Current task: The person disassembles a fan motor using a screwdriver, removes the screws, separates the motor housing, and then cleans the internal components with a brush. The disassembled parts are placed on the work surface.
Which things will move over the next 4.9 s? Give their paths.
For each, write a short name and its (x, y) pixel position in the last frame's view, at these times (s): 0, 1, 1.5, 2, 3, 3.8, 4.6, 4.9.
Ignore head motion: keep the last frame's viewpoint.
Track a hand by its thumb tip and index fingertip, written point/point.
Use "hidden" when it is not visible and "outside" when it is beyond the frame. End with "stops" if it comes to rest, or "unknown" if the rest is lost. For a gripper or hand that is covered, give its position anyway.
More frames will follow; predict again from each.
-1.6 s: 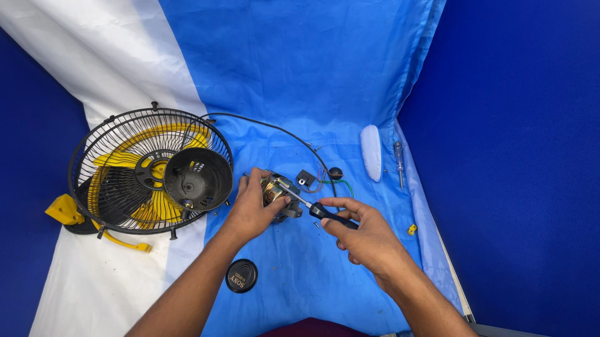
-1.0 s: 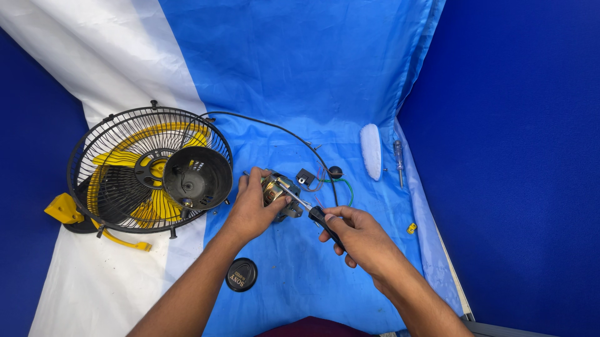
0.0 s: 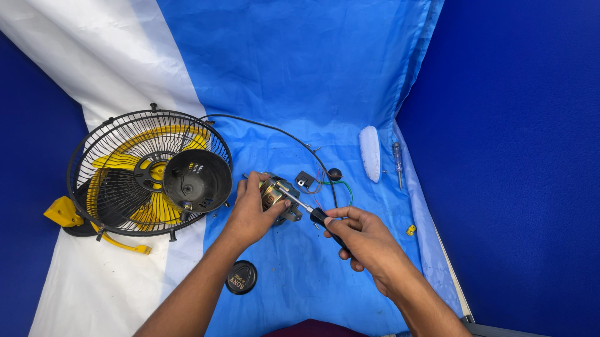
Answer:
right hand: (326, 221)/(325, 223) (333, 216)/(320, 220) (337, 213)/(324, 234) (325, 228)/(329, 219) (327, 224)/(322, 218) (325, 228)/(325, 217) (321, 227)/(324, 221) (329, 215)/(327, 236)

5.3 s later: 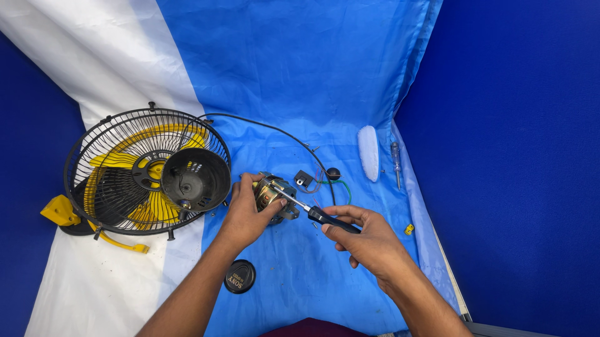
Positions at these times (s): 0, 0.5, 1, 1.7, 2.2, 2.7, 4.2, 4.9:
right hand: (320, 226)/(323, 219) (327, 223)/(323, 221) (326, 220)/(323, 231) (322, 233)/(320, 217) (327, 223)/(319, 229) (326, 213)/(326, 243) (333, 224)/(325, 227) (322, 228)/(325, 224)

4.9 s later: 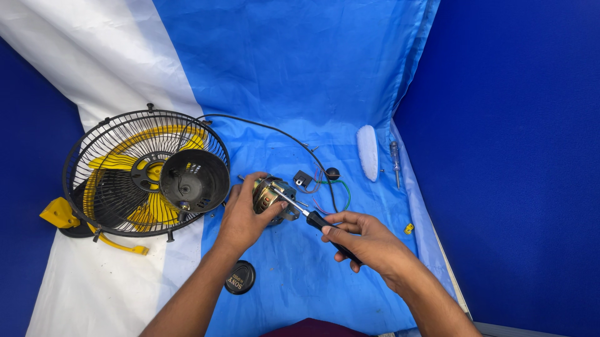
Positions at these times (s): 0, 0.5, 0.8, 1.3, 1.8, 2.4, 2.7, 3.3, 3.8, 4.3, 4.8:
black-handled screwdriver: (315, 219) (316, 215) (315, 219) (315, 217) (318, 212) (319, 208) (316, 212) (316, 210) (317, 210) (318, 211) (317, 207)
right hand: (322, 229)/(325, 225) (325, 225)/(322, 222) (332, 222)/(317, 237) (332, 212)/(328, 241) (326, 227)/(325, 221) (323, 225)/(326, 208) (333, 214)/(328, 232) (328, 219)/(324, 226) (335, 211)/(330, 238) (343, 199)/(337, 234) (327, 217)/(335, 205)

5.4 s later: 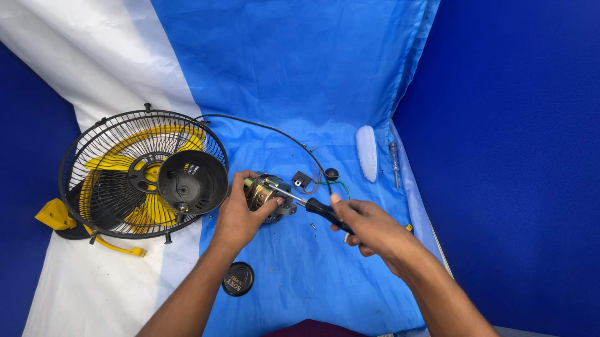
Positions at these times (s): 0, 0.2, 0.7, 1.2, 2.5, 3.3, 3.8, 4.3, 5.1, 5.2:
left hand: (282, 201)/(254, 177) (282, 200)/(258, 175) (282, 201)/(256, 174) (281, 200)/(251, 176) (281, 201)/(252, 177) (283, 202)/(256, 172) (282, 201)/(254, 168) stops
right hand: (333, 199)/(333, 225) (334, 207)/(336, 237) (325, 221)/(324, 204) (325, 220)/(325, 211) (334, 215)/(326, 228) (328, 218)/(332, 205) (322, 219)/(323, 198) (326, 220)/(327, 201) (331, 201)/(328, 213) (329, 203)/(327, 221)

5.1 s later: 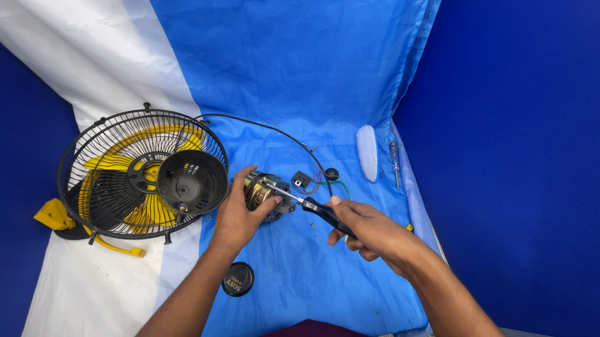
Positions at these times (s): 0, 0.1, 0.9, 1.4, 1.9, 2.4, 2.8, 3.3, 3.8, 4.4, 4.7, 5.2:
right hand: (332, 202)/(328, 213) (330, 203)/(327, 221) (317, 220)/(315, 197) (326, 225)/(323, 203) (333, 213)/(330, 232) (334, 207)/(331, 226) (331, 230)/(324, 199) (342, 197)/(328, 223) (329, 217)/(335, 220) (338, 205)/(319, 234) (332, 209)/(325, 233) (332, 205)/(318, 217)

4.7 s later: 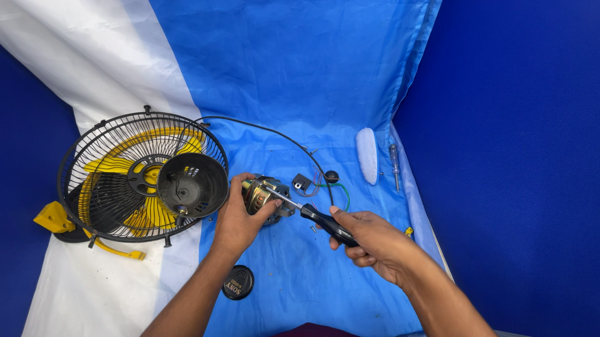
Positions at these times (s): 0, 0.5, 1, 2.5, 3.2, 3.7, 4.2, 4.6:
right hand: (332, 209)/(325, 233) (332, 205)/(318, 217) (328, 201)/(325, 222) (325, 225)/(325, 214) (329, 232)/(316, 214) (325, 205)/(316, 218) (322, 213)/(315, 219) (324, 222)/(316, 219)

